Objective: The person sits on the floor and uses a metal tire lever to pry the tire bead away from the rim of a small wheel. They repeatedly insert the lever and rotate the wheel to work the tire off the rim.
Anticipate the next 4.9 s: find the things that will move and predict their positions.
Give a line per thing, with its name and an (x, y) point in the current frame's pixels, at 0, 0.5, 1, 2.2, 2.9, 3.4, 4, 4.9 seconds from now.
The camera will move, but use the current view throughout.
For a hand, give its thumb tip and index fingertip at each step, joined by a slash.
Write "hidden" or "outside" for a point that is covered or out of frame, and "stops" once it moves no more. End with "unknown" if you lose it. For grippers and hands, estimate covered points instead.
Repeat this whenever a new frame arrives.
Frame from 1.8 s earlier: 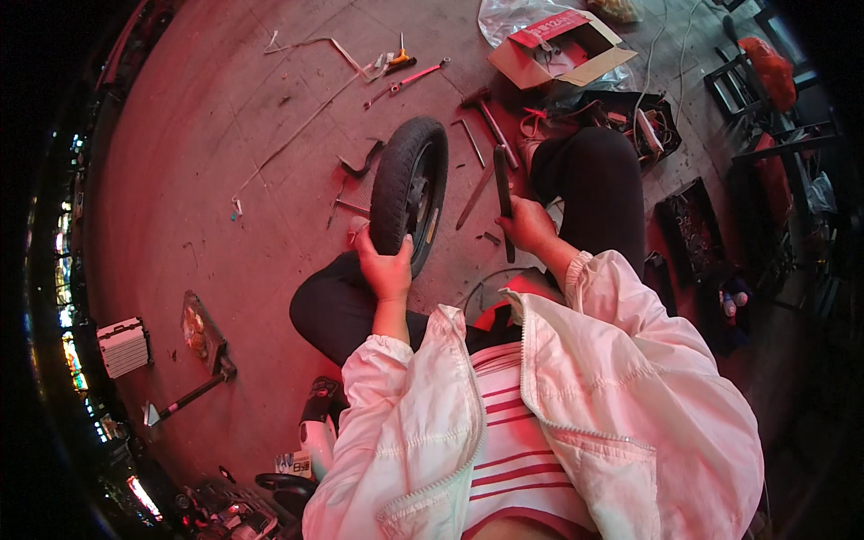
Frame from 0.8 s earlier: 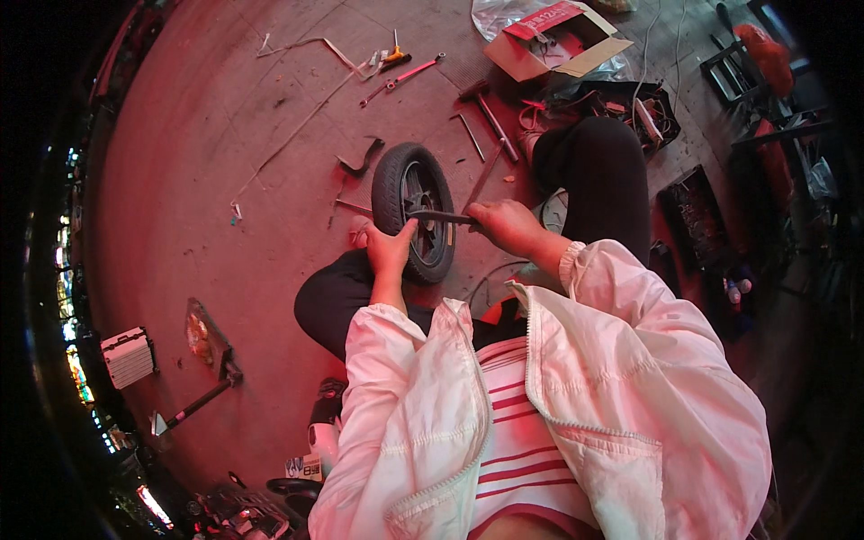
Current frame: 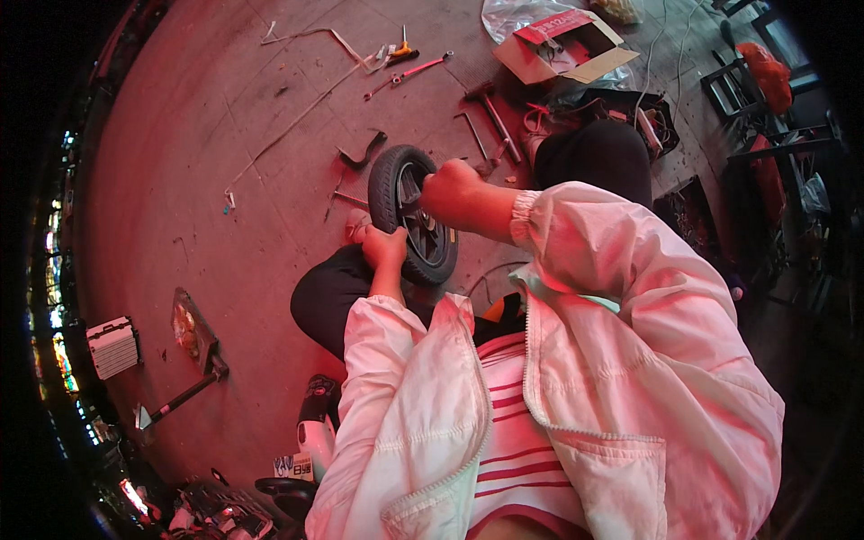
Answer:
small wheel with black tire: (412, 216) (408, 226) (407, 210) (409, 207) (425, 222) (429, 222) stops
dark metal tire lever: (421, 202) (428, 162) (435, 196) (447, 223) (394, 53) (431, 129) (435, 122) (477, 187)
left hand: (404, 228)/(375, 228) (401, 228)/(376, 228) (396, 224)/(364, 216) (389, 213)/(362, 210) (425, 238)/(384, 218) (429, 240)/(394, 215) (435, 242)/(393, 209) (438, 243)/(395, 218)
right hand: (449, 212)/(442, 207) (416, 210)/(413, 203) (456, 197)/(433, 195) (460, 230)/(462, 225) (416, 106)/(420, 87) (451, 162)/(461, 154) (455, 171)/(463, 163) (495, 220)/(497, 217)

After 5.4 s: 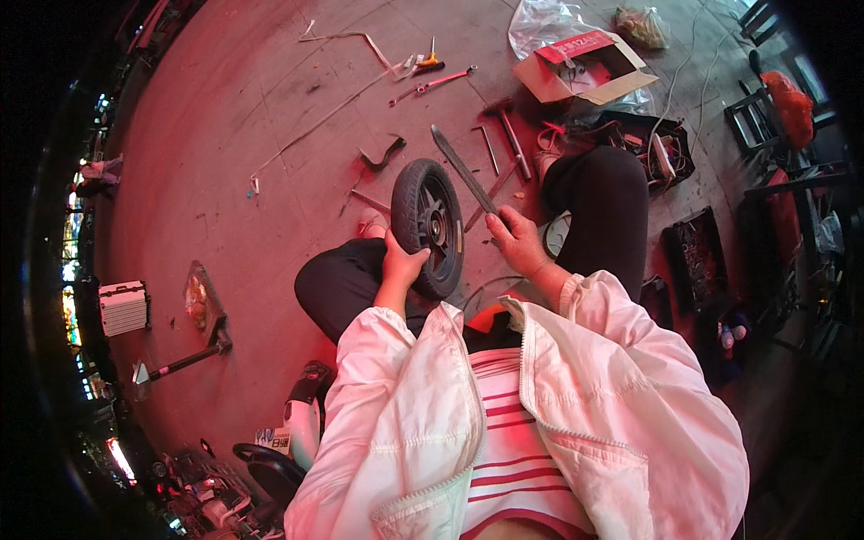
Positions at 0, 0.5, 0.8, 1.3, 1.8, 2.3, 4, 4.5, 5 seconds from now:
small wheel with black tire: (428, 227) (424, 225) (429, 224) (429, 224) (422, 230) (424, 229) (444, 206) (429, 224) (430, 223)
dark metal tire lever: (473, 182) (470, 193) (476, 222) (484, 228) (459, 240) (450, 247) (506, 228) (483, 216) (500, 200)
left hand: (426, 252)/(389, 225) (433, 247)/(392, 224) (432, 248)/(395, 225) (427, 254)/(395, 230) (409, 267)/(384, 242) (411, 273)/(385, 245) (443, 244)/(414, 236) (408, 238)/(391, 228) (417, 244)/(402, 236)
right hand: (488, 220)/(492, 222) (492, 220)/(489, 219) (496, 227)/(497, 223) (488, 230)/(499, 228) (465, 244)/(461, 240) (459, 251)/(456, 249) (457, 251)/(455, 243) (504, 223)/(499, 212) (475, 234)/(477, 235)

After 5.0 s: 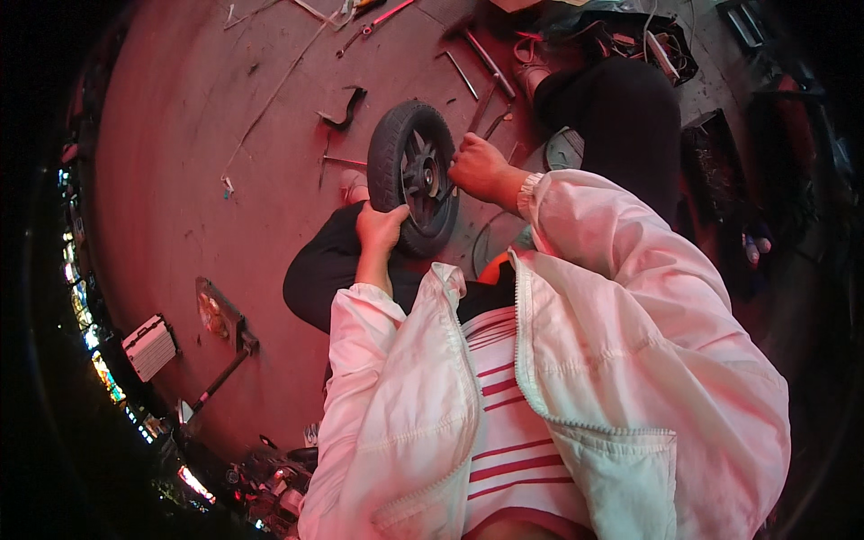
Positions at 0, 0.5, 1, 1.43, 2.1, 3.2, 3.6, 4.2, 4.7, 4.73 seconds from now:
dark metal tire lever: (486, 134) (430, 189) (458, 177) (481, 169) (481, 165) (481, 166) (467, 179) (445, 199) (458, 213) (458, 216)
left hand: (403, 205)/(386, 199) (402, 202)/(385, 200) (402, 202)/(384, 199) (401, 201)/(383, 199) (398, 200)/(381, 199) (398, 200)/(380, 200) (399, 201)/(379, 200) (393, 190)/(377, 190) (394, 173)/(374, 174) (394, 172)/(373, 174)
right hand: (466, 178)/(469, 178) (441, 184)/(446, 182) (439, 188)/(444, 187) (437, 190)/(443, 187) (436, 186)/(441, 183) (436, 188)/(441, 186) (439, 191)/(438, 185) (460, 192)/(459, 194) (492, 223)/(477, 217) (494, 230)/(480, 223)

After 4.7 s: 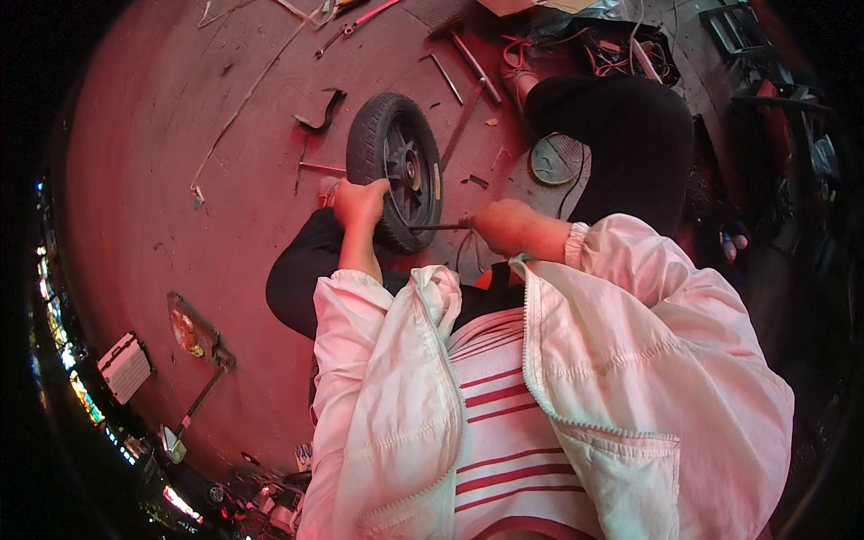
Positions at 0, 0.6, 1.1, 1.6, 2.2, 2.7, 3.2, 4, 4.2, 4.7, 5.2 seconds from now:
small wheel with black tire: (396, 170) (401, 152) (405, 171) (409, 179) (401, 173) (399, 173) (407, 173) (399, 171) (398, 171) (397, 168) (396, 161)
dark metal tire lever: (452, 227) (461, 227) (457, 229) (468, 213) (458, 212) (463, 209) (442, 191) (420, 193) (433, 190) (465, 219) (467, 231)
left hand: (383, 182)/(358, 184) (408, 176)/(369, 170) (397, 195)/(367, 192) (392, 200)/(368, 191) (380, 191)/(351, 179) (379, 187)/(351, 178) (397, 192)/(373, 181) (393, 189)/(369, 180) (389, 186)/(367, 178) (383, 174)/(352, 173) (381, 153)/(344, 160)
right hand: (490, 240)/(473, 233) (483, 247)/(466, 231) (482, 251)/(465, 237) (505, 227)/(503, 221) (496, 228)/(492, 224) (498, 217)/(504, 213) (469, 179)/(470, 173) (433, 168)/(435, 166) (457, 171)/(459, 170) (495, 225)/(493, 221) (491, 247)/(491, 240)

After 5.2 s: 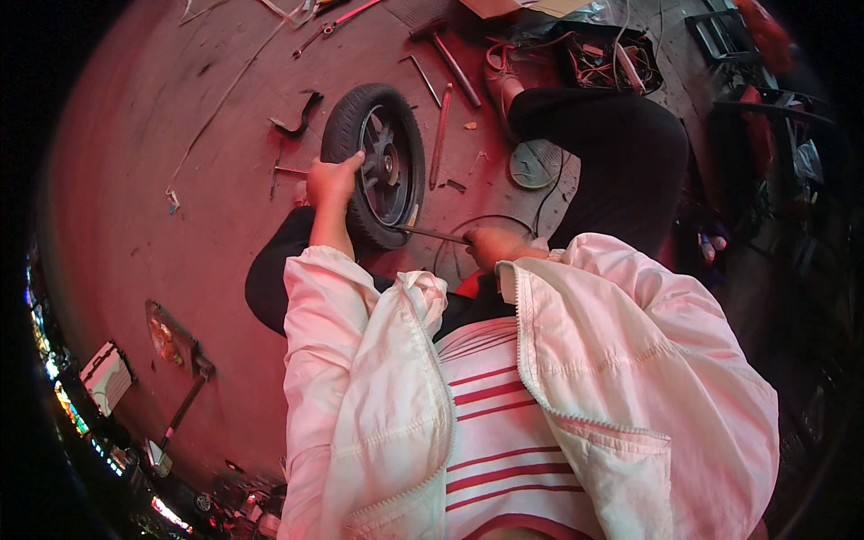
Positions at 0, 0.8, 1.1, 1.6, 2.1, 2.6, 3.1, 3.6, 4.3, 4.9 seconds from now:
small wheel with black tire: (374, 165) (365, 137) (379, 162) (378, 174) (378, 169) (376, 167) (378, 168) (372, 168) stops
dark metal tire lever: (445, 236) (440, 215) (450, 225) (455, 224) (453, 214) (479, 189) (419, 195) (408, 184) (417, 186) (437, 228)
left hand: (360, 157)/(322, 163) (371, 172)/(323, 168) (371, 193)/(324, 173) (384, 203)/(343, 194) (373, 197)/(340, 188) (374, 194)/(337, 183) (383, 200)/(345, 191) (374, 202)/(339, 193) (367, 202)/(334, 195) (359, 187)/(329, 185)
right hand: (470, 253)/(470, 245) (467, 239)/(464, 231) (479, 237)/(477, 231) (491, 229)/(491, 225) (491, 220)/(497, 220) (519, 198)/(521, 194) (439, 182)/(443, 178) (429, 162)/(430, 160) (439, 167)/(436, 166) (468, 239)/(469, 232)

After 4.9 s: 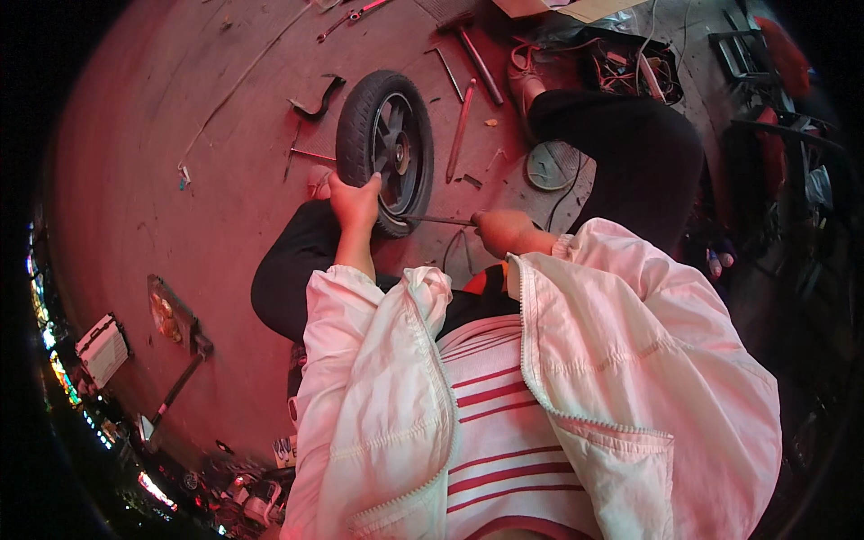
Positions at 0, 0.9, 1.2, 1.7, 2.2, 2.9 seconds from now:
dark metal tire lever: (451, 221) (451, 219) (471, 231) (459, 228) (464, 210) (444, 200)
left hand: (376, 174)/(345, 169) (377, 174)/(342, 168) (387, 179)/(346, 169) (388, 170)/(349, 171) (387, 164)/(349, 167) (363, 159)/(324, 156)
right hand: (482, 234)/(483, 227) (474, 242)/(483, 239) (494, 249)/(499, 243) (495, 255)/(495, 250) (509, 244)/(511, 241) (487, 218)/(482, 213)

